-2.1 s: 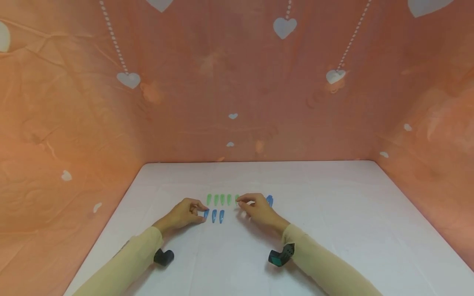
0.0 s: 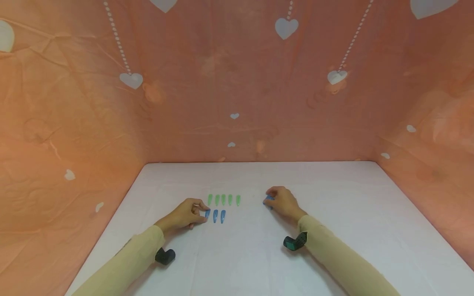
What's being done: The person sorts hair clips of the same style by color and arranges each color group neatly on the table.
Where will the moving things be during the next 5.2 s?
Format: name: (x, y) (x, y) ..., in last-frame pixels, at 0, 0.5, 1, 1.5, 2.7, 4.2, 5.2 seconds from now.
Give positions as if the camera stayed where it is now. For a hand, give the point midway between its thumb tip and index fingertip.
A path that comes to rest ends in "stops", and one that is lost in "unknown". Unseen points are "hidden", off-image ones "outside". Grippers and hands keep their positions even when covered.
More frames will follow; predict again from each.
blue snap hair clip: (268, 199) (266, 196) (263, 194) (261, 194) (249, 196) (230, 212) (230, 216)
right hand: (262, 199) (260, 198) (260, 196) (259, 194) (245, 197) (227, 215) (226, 215)

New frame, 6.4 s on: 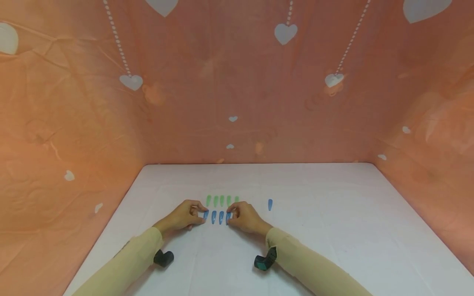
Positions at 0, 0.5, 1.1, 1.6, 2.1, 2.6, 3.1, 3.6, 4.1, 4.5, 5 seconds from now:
right hand: (224, 217) (224, 217) (229, 211) (238, 207) (251, 201) (261, 197) (268, 197) (271, 198) (268, 203) (267, 205) (269, 201)

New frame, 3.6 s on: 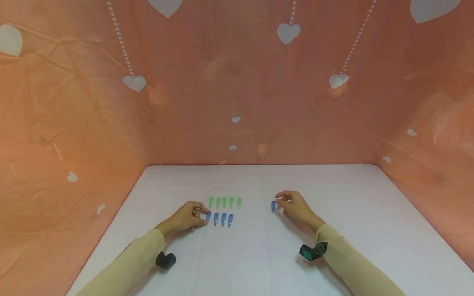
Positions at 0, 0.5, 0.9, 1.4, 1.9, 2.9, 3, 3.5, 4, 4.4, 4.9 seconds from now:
blue snap hair clip: (273, 206) (273, 206) (273, 205) (273, 203) (275, 200) (270, 196) (269, 196) (264, 203) (258, 208) (253, 210) (250, 210)
right hand: (273, 200) (270, 204) (269, 206) (271, 203) (272, 198) (267, 195) (266, 196) (261, 204) (254, 209) (250, 211) (246, 211)

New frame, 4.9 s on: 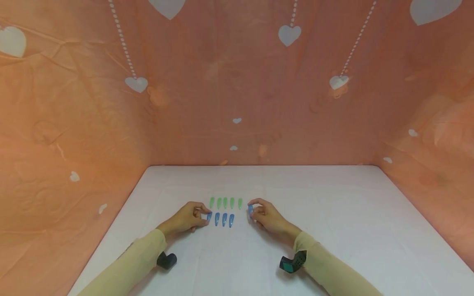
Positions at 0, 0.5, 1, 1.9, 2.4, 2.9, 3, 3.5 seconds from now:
blue snap hair clip: (250, 210) (247, 212) (241, 215) (240, 220) (240, 219) (240, 220) (240, 220) hidden
right hand: (247, 211) (243, 213) (238, 215) (236, 219) stops

